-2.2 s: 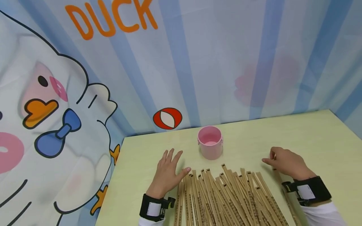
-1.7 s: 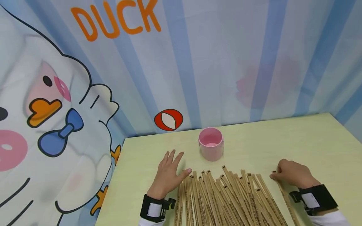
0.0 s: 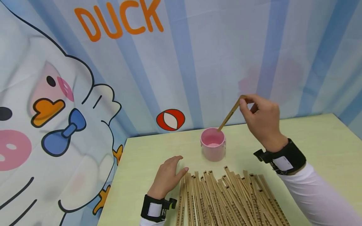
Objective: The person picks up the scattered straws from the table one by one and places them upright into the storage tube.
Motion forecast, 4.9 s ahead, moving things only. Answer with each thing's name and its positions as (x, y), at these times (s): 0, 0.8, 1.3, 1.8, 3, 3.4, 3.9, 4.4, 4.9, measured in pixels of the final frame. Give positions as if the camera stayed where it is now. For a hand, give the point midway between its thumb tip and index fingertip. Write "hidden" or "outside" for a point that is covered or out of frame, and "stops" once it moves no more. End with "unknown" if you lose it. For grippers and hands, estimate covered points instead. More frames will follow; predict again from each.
paper-wrapped straw: (231, 114) (220, 129) (224, 128) stops
paper-wrapped straw: (180, 202) (180, 202) (180, 202) (180, 202) (180, 202) (182, 201) (176, 190) (182, 134) (194, 119)
right hand: (237, 101) (221, 120) (239, 117) (257, 135) (260, 139) stops

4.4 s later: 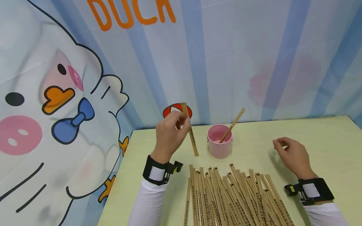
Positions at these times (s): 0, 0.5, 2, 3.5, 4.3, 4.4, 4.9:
paper-wrapped straw: (190, 129) (203, 115) (209, 124) stops
left hand: (186, 120) (198, 110) (193, 126) (182, 142) stops
right hand: (267, 140) (268, 139) (266, 140) (263, 155) (267, 181) (267, 180) (267, 177)

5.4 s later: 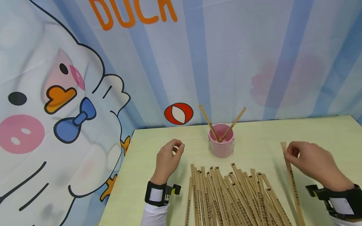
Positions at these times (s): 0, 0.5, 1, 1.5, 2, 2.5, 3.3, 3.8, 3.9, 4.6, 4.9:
paper-wrapped straw: (293, 185) (271, 118) (246, 113) (233, 124) (232, 127) (232, 123) stops
right hand: (278, 152) (275, 103) (249, 104) (232, 117) (229, 121) (241, 123) (263, 140) stops

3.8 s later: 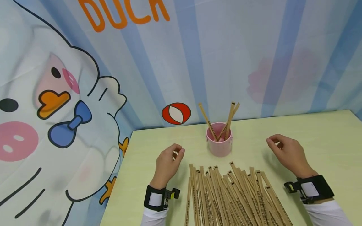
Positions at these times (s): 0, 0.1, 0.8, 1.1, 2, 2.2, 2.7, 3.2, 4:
paper-wrapped straw: (188, 202) (188, 202) (188, 202) (189, 202) (184, 197) (185, 190) (187, 138) (194, 109) (205, 125)
left hand: (184, 148) (184, 152) (185, 184) (185, 183) (182, 174) (181, 162) (180, 122) (184, 100) (199, 116)

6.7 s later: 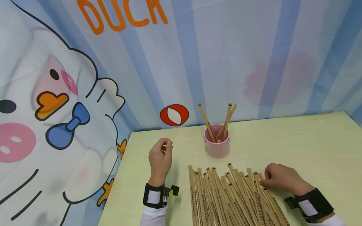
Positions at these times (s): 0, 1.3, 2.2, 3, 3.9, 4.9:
paper-wrapped straw: (273, 200) (276, 195) (262, 117) (230, 115) (226, 124) (226, 122)
right hand: (259, 178) (262, 168) (267, 101) (233, 102) (226, 115) (261, 133)

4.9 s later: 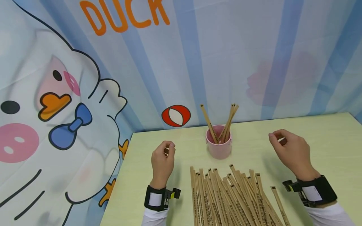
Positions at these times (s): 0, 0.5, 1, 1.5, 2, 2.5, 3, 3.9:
paper-wrapped straw: (194, 197) (194, 197) (194, 197) (194, 197) (196, 197) (191, 196) (188, 188) (186, 116)
left hand: (174, 142) (178, 145) (189, 161) (189, 172) (191, 174) (189, 172) (188, 159) (179, 109)

